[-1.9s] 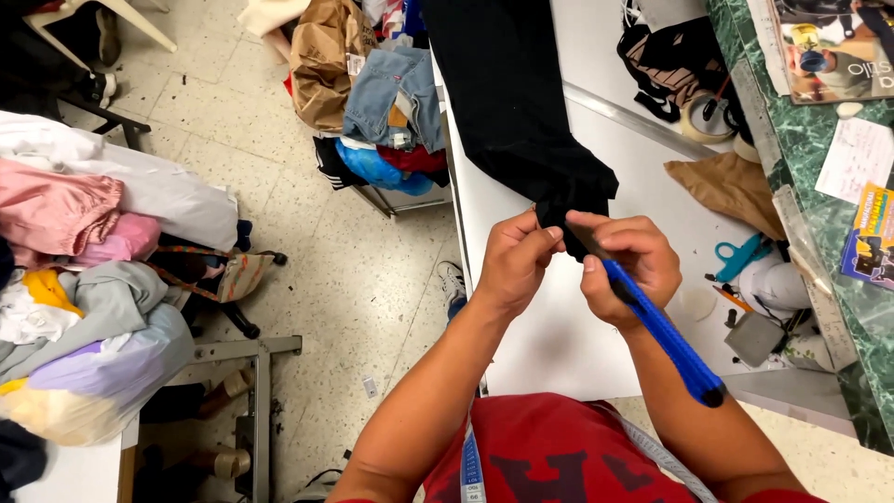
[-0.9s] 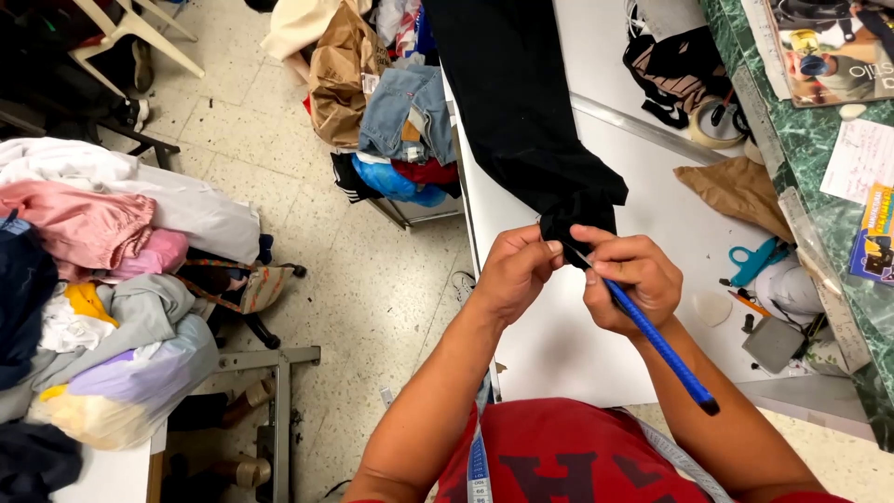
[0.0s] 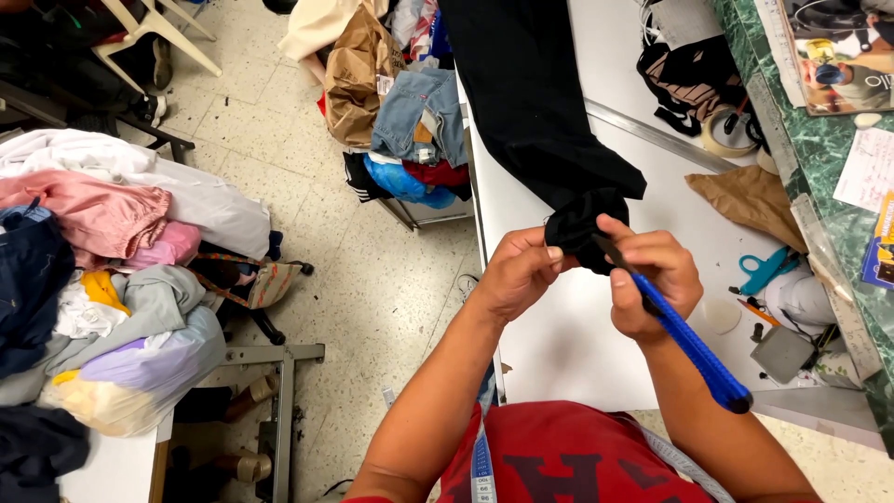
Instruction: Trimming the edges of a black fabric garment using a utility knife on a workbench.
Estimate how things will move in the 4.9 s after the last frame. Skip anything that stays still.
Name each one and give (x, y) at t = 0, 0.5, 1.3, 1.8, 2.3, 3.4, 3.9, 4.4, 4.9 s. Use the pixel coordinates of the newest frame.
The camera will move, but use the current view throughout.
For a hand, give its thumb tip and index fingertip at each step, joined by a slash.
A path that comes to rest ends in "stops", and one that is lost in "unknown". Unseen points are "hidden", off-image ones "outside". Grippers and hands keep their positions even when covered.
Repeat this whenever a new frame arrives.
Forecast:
black trousers: (534, 112) (535, 115) (531, 117) (530, 110) (542, 125) (556, 120) (540, 123) (536, 131) (534, 120)
blue utility knife: (676, 327) (659, 336) (676, 298) (670, 297) (662, 312) (689, 324) (657, 276) (640, 290) (628, 296)
left hand: (569, 247)/(567, 263) (568, 250)/(566, 265) (563, 244)/(561, 264) (574, 239)/(581, 262) (586, 224)/(594, 253) (593, 246)/(597, 281) (589, 247)/(582, 228) (554, 248)/(553, 270) (536, 234)/(548, 249)
right hand: (616, 266)/(622, 262) (598, 268)/(606, 271) (590, 234)/(610, 243) (611, 226)/(627, 239) (612, 249)/(625, 241) (641, 271)/(669, 271) (577, 235)/(597, 236) (574, 237)/(593, 238) (567, 244)/(593, 239)

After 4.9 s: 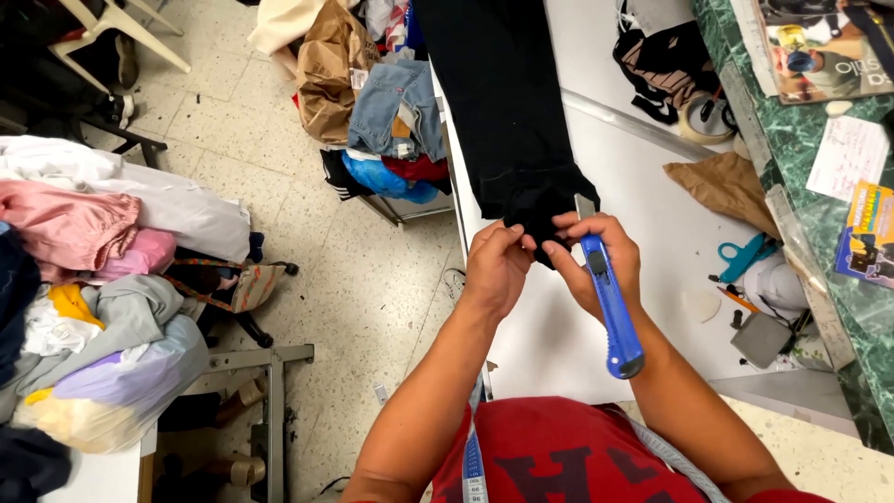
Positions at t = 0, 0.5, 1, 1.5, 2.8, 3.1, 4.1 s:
black trousers: (508, 115) (509, 114) (517, 121) (519, 124) (527, 132) (527, 138) (518, 136)
blue utility knife: (609, 293) (624, 333) (659, 316) (633, 323) (667, 336) (659, 328) (669, 277)
left hand: (515, 231)/(528, 246) (529, 218)/(542, 238) (563, 229)/(578, 248) (560, 229)/(574, 253) (559, 244)/(566, 275) (558, 246)/(565, 276) (552, 239)/(547, 261)
right hand: (547, 242)/(572, 236) (564, 276)/(574, 272) (594, 254)/(617, 247) (580, 252)/(591, 256) (615, 273)/(633, 275) (597, 267)/(614, 272) (580, 215)/(610, 223)

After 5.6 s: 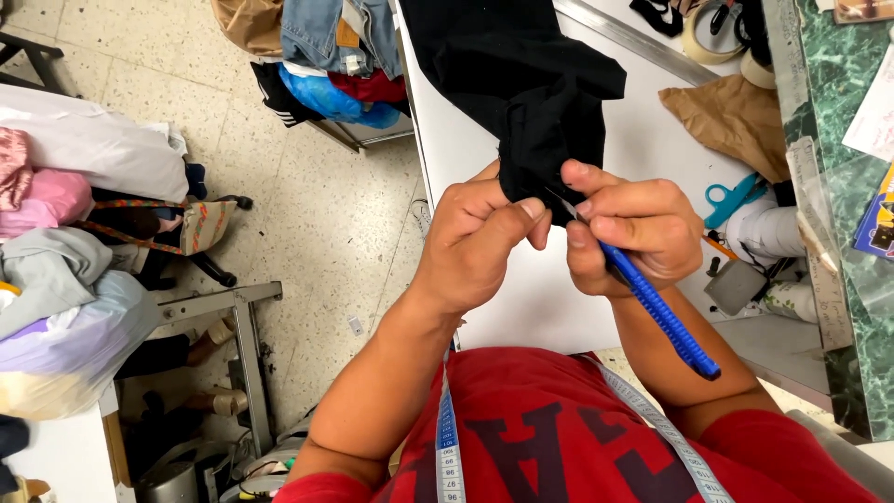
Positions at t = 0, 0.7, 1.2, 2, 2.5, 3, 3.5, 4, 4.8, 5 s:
black trousers: (520, 77) (519, 80) (493, 78) (480, 85) (489, 79) (500, 81) (476, 55) (474, 89) (455, 25) (439, 27)
blue utility knife: (647, 293) (662, 320) (707, 281) (667, 303) (638, 311) (686, 305) (646, 216) (591, 282) (627, 320) (557, 314)
left hand: (535, 205)/(542, 248) (520, 239)/(526, 274) (502, 214)/(509, 250) (497, 207)/(508, 253) (502, 212)/(504, 261) (505, 238)/(493, 285) (502, 245)/(525, 267) (510, 260)/(518, 191) (515, 276)/(520, 259) (478, 245)/(482, 235)
right hand: (577, 225)/(597, 228) (584, 249)/(608, 255) (644, 211)/(638, 194) (579, 248)/(567, 217) (555, 243)/(579, 251) (590, 245)/(604, 244) (539, 179)/(559, 171) (524, 267)/(552, 238) (568, 276)/(587, 255) (521, 264)/(533, 248)

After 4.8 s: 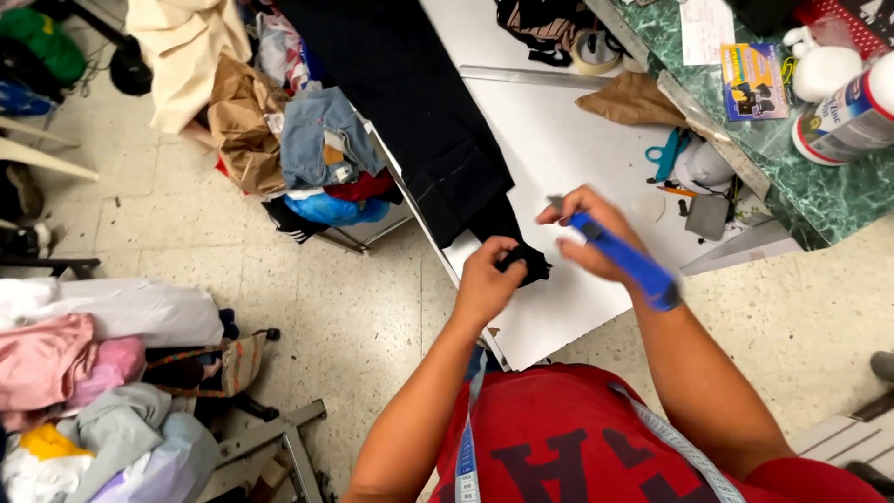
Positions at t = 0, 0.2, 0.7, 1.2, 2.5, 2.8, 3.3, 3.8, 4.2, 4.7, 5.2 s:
black trousers: (412, 101) (402, 105) (378, 98) (383, 109) (415, 154) (411, 154) (406, 155) (398, 151) (405, 109) (409, 101) (400, 132)
blue utility knife: (617, 253) (566, 278) (557, 231) (545, 283) (560, 284) (555, 278) (546, 290) (578, 277) (537, 254) (547, 255) (543, 295)
left hand: (520, 263)/(519, 249) (481, 244)/(481, 235) (499, 229)/(495, 226) (490, 216)/(505, 212) (472, 234)/(472, 246) (466, 238)/(466, 252) (464, 236)/(466, 250) (454, 239)/(453, 256) (475, 219)/(467, 244) (477, 221)/(488, 243) (468, 219)/(476, 240)
right hand: (558, 240)/(564, 215) (522, 252)/(524, 233) (496, 216)/(492, 194) (506, 213)/(511, 213) (506, 239)/(518, 226) (493, 242)/(504, 234) (492, 242)/(502, 241) (529, 249)/(532, 242) (481, 217)/(496, 213) (497, 211)/(512, 204) (493, 240)/(505, 229)

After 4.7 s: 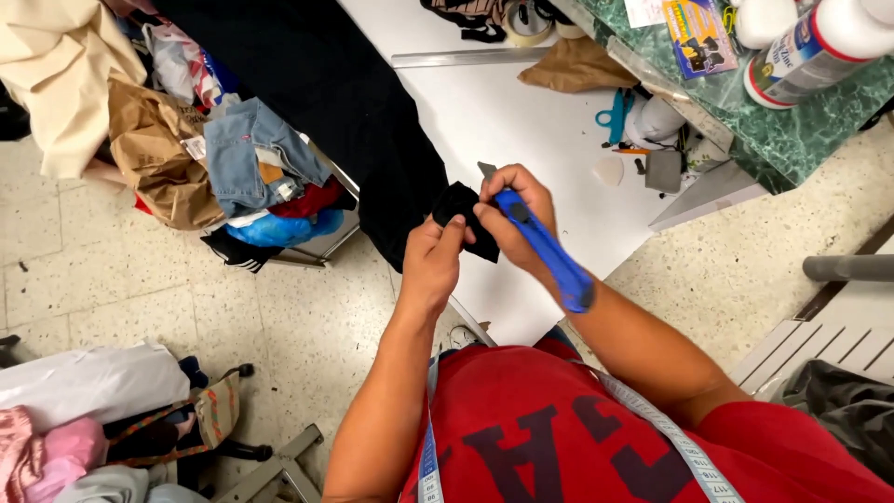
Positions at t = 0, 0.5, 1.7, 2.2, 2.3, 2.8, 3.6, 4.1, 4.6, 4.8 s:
black trousers: (360, 103) (361, 140) (350, 141) (346, 116) (348, 105) (354, 96) (351, 123) (330, 119) (336, 108) (336, 111)
blue utility knife: (539, 240) (554, 288) (549, 287) (574, 261) (549, 243) (522, 256) (583, 295) (558, 279) (540, 288) (540, 276)
left hand: (459, 219)/(475, 239) (450, 219)/(463, 239) (440, 231)/(446, 255) (442, 225)/(446, 241) (442, 221)/(446, 238) (459, 224)/(465, 255) (462, 224)/(472, 252) (451, 214)/(458, 250) (455, 213)/(461, 239) (458, 212)/(467, 237)
right hand: (478, 205)/(492, 194) (488, 239)/(500, 226) (483, 246)/(496, 241) (528, 209)/(525, 205) (480, 204)/(500, 190) (474, 217)/(485, 209) (499, 253)/(478, 239) (490, 231)/(491, 224) (489, 232)/(488, 225) (487, 231)/(494, 216)

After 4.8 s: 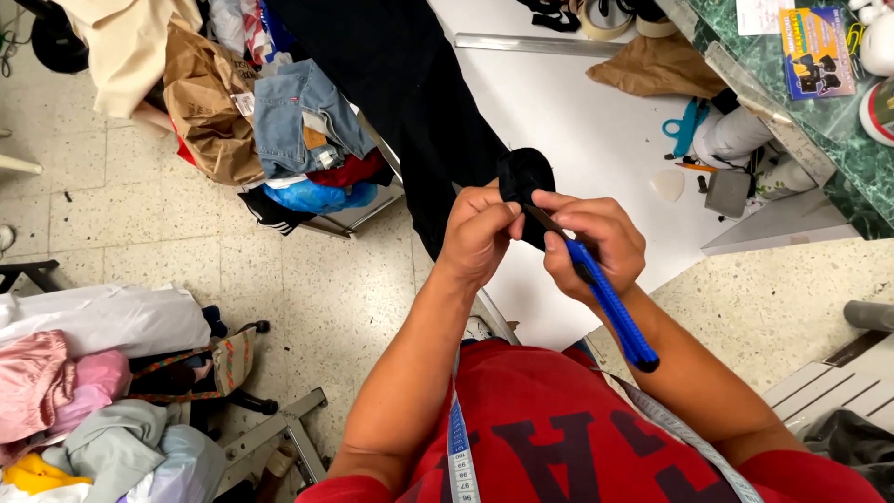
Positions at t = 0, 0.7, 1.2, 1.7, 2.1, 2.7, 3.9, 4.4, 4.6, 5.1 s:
black trousers: (411, 89) (408, 102) (413, 101) (410, 95) (418, 99) (397, 98) (405, 103) (402, 116) (405, 117) (416, 133)
blue utility knife: (598, 291) (603, 304) (612, 299) (647, 288) (596, 247) (581, 258) (597, 226) (589, 236) (600, 226) (613, 262)
left hand: (518, 211)/(523, 237) (531, 222)/(529, 249) (516, 218)/(515, 247) (517, 227)/(521, 252) (517, 214)/(501, 214) (527, 230)/(517, 252) (511, 234)/(509, 255) (520, 234)/(515, 255) (516, 234)/(517, 257) (521, 216)/(515, 244)
right hand: (548, 236)/(558, 221) (559, 240)/(565, 240) (562, 238)/(572, 235) (592, 230)/(595, 226) (520, 214)/(535, 206) (520, 209)/(543, 202) (569, 188)/(569, 176) (547, 198)/(543, 190) (553, 185)/(553, 177) (534, 220)/(557, 209)

